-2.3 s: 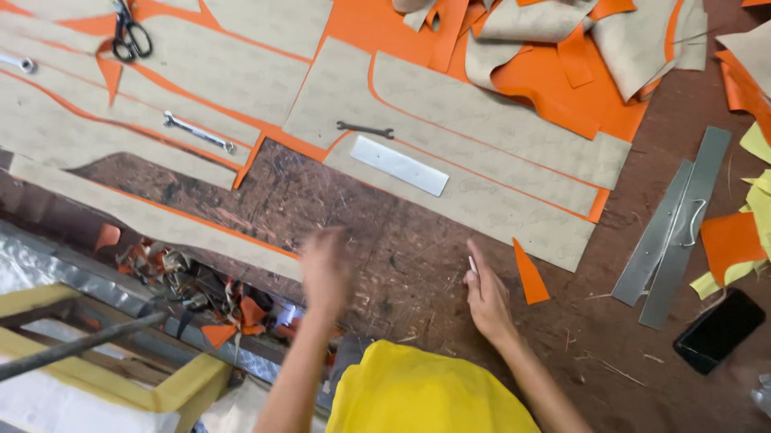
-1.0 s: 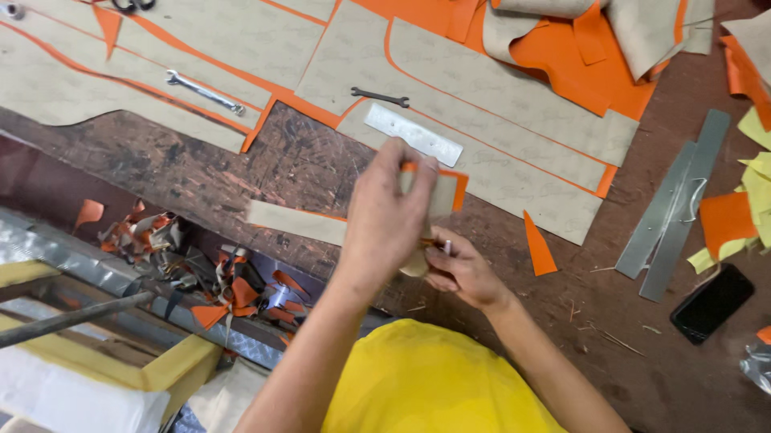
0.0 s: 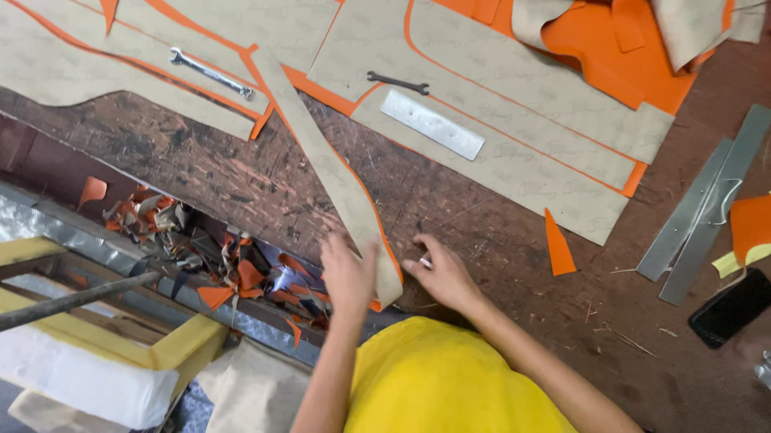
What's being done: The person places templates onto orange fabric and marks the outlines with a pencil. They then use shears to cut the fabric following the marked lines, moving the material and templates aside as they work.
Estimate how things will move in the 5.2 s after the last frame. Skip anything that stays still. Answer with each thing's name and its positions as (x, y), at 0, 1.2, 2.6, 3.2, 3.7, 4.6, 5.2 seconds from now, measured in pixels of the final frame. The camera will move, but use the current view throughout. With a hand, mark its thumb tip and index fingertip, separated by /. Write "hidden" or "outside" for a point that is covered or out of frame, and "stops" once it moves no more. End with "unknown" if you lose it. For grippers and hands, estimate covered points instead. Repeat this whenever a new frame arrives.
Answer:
long orange and beige fabric strip: (343, 192) (359, 222) (461, 181) (422, 232) (423, 219) (499, 216) (489, 213)
long orange and beige fabric strip: (365, 192) (389, 199) (466, 234) (456, 259) (371, 182) (405, 227) (386, 216)
white marking pencil: (425, 262) (445, 283) hidden (480, 293) (501, 294) (639, 257) (423, 247)
left hand: (373, 243)/(346, 239) (379, 259)/(351, 229) (453, 224)/(454, 195) (404, 195)/(347, 168) (300, 89)/(231, 28) (433, 261)/(386, 210) (432, 268)/(390, 216)
right hand: (412, 266)/(420, 243) (423, 296)/(420, 268) (521, 170)/(556, 110) (456, 310)/(449, 295) (477, 316)/(463, 279) (615, 260)/(635, 241) (430, 253)/(421, 242)

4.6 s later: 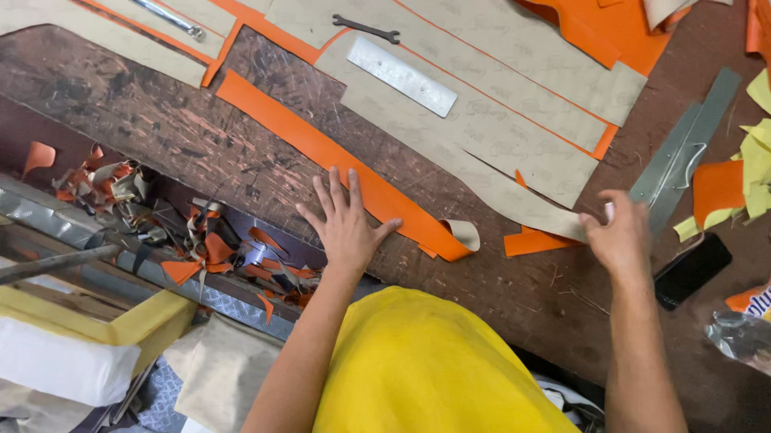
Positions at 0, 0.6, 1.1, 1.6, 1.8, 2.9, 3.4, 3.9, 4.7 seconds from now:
long orange and beige fabric strip: (470, 174) (457, 168) (457, 168) (457, 168) (457, 168) (464, 172) (400, 181) (338, 178) (335, 204)
long orange and beige fabric strip: (361, 180) (341, 169) (334, 167) (333, 167) (328, 163) (387, 204) stops
white marking pencil: (610, 212) (386, 206) hidden hidden hidden (578, 246) (567, 254) (480, 251) (482, 296)
left hand: (399, 222)/(347, 167) (398, 230)/(351, 174) (394, 232)/(354, 171) (397, 230)/(354, 170) (398, 228)/(353, 169) (395, 110)/(361, 79) (224, 71)/(194, 45) (281, 159)/(295, 127) (217, 141)/(228, 132)
right hand: (586, 215)/(606, 195) (393, 212)/(384, 200) (399, 216)/(387, 213) (405, 206)/(391, 203) (404, 195)/(392, 193) (560, 266)/(575, 259) (547, 296)/(566, 290) (465, 278)/(471, 269) (464, 317)/(466, 305)

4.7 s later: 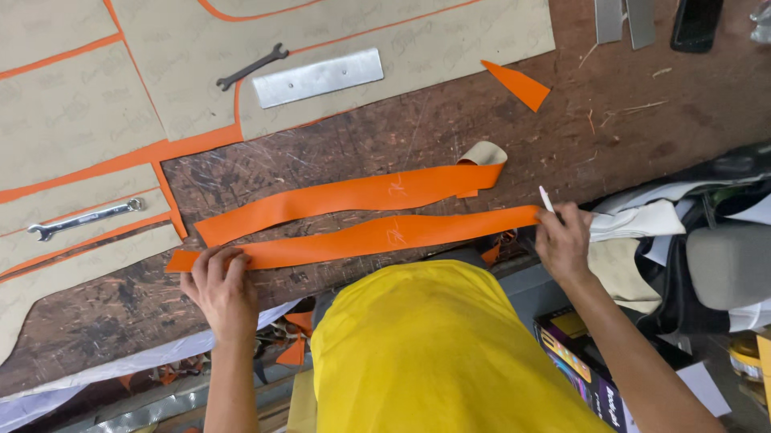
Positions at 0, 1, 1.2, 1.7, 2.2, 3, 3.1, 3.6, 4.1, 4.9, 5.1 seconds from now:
long orange and beige fabric strip: (373, 236) (412, 191) (412, 191) (412, 191) (412, 191) (428, 176) (430, 180) (424, 175) (441, 173) (479, 163) (481, 162)
long orange and beige fabric strip: (361, 195) (398, 209) (404, 211) (416, 212) (432, 202) (410, 200) (419, 203) (421, 198) (432, 198) (457, 188) (459, 188)
white marking pencil: (546, 200) (493, 166) (560, 153) (537, 127) (557, 130) (513, 152) (542, 153) (582, 131) (620, 125) (635, 114) (633, 114)
left hand: (243, 271)/(245, 257) (341, 233)/(327, 206) (338, 234)/(333, 212) (408, 229)/(383, 188) (420, 212)/(377, 197) (381, 215)/(343, 204) (360, 218)/(335, 203) (343, 227)/(309, 223) (373, 210)/(338, 203) (454, 189)/(436, 174) (459, 186)/(438, 170)
right hand: (544, 228)/(539, 218) (507, 202)/(511, 183) (571, 183)/(582, 171) (539, 194)/(533, 141) (552, 171)/(554, 157) (525, 185)/(527, 167) (541, 175)/(542, 162) (580, 152)/(577, 145) (604, 147)/(606, 135) (614, 134)/(622, 131) (619, 133)/(623, 130)

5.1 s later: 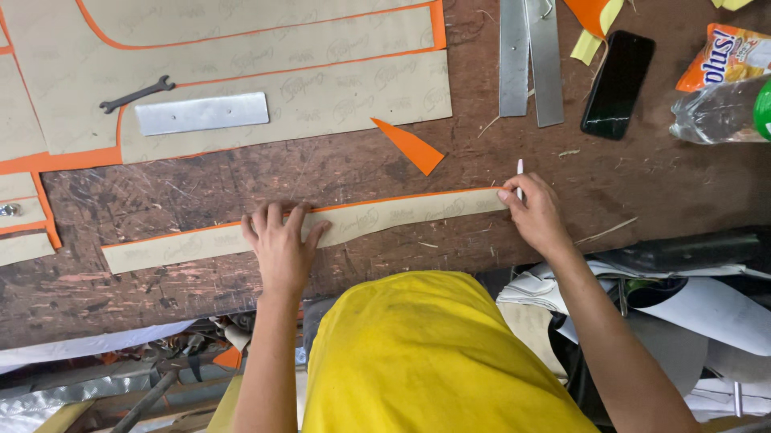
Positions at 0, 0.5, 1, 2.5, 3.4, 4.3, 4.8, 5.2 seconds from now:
long orange and beige fabric strip: (349, 203) (314, 214) stops
long orange and beige fabric strip: (337, 223) (353, 221) (351, 218) (306, 231) (306, 234) (283, 241) (289, 236) (291, 237)
white marking pencil: (519, 176) (512, 179) (515, 176) (461, 185) (446, 183) (341, 204) (353, 202) (360, 202)
left hand: (327, 223)/(307, 204) (342, 240)/(325, 210) (351, 237)/(335, 207) (231, 254)/(188, 238) (172, 254)/(130, 252) (149, 259)/(108, 258) (194, 247)/(147, 236) (256, 253)/(232, 231)
right hand: (504, 193)/(509, 189) (491, 215)/(496, 185) (489, 216)/(499, 188) (452, 222)/(450, 195) (433, 219)/(432, 191) (352, 249)/(341, 210) (361, 246)/(351, 209) (365, 244)/(356, 206)

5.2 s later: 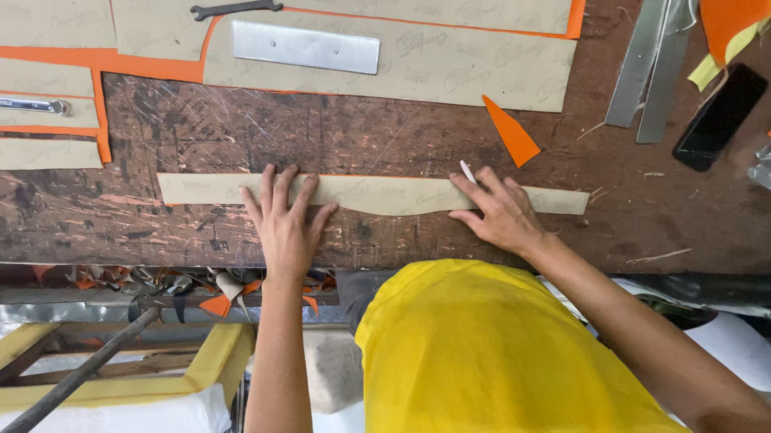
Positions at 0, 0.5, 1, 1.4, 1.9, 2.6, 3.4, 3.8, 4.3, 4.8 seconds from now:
long orange and beige fabric strip: (376, 196) (383, 197) (394, 197) (398, 199) (385, 197) (380, 199) (382, 197) (393, 188) (344, 194) (274, 177)
white marking pencil: (467, 172) (489, 174) (580, 179) (591, 174) (451, 178) (451, 179) (520, 103) (513, 113) stops
left hand: (334, 206)/(314, 177) (366, 217)/(356, 192) (370, 218)/(361, 195) (370, 217)/(361, 195) (337, 212)/(325, 193) (261, 201)/(216, 186) (187, 194)/(184, 189) (187, 181)/(186, 178) (198, 182)/(207, 179) (221, 171)/(229, 168)
right hand: (452, 217)/(453, 175) (475, 212)/(475, 178) (551, 213)/(560, 185) (562, 203)/(568, 177) (451, 211)/(442, 189) (449, 213)/(440, 190) (512, 136)/(507, 109) (433, 132)/(435, 104) (216, 118)/(210, 106) outside

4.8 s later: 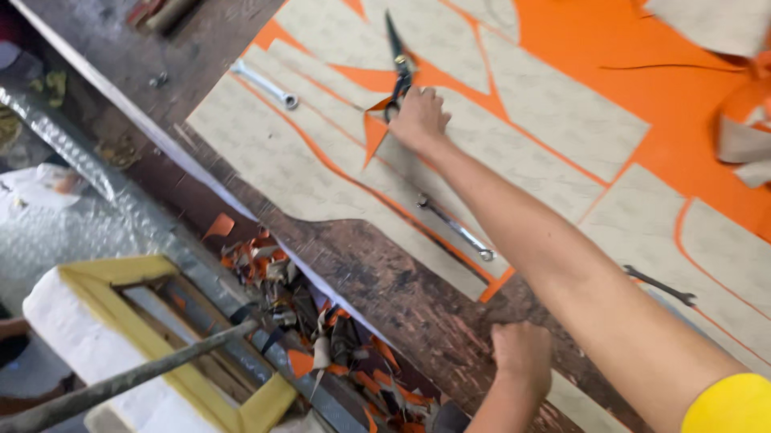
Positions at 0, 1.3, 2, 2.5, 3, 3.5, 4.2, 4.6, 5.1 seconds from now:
long orange and beige fabric strip: (584, 409) outside (583, 423) (580, 418) (583, 421) (579, 414) outside outside outside
black-handled shears: (402, 70) outside (568, 430) (562, 423) (559, 423) (560, 419) outside outside outside
left hand: (530, 354)/(532, 354) (510, 338)/(517, 321) (505, 339)/(513, 323) (504, 341)/(514, 327) (507, 344)/(515, 326) (509, 342)/(517, 327) (506, 349)/(511, 347) outside outside
right hand: (394, 115)/(414, 94) outside outside outside outside outside outside outside outside

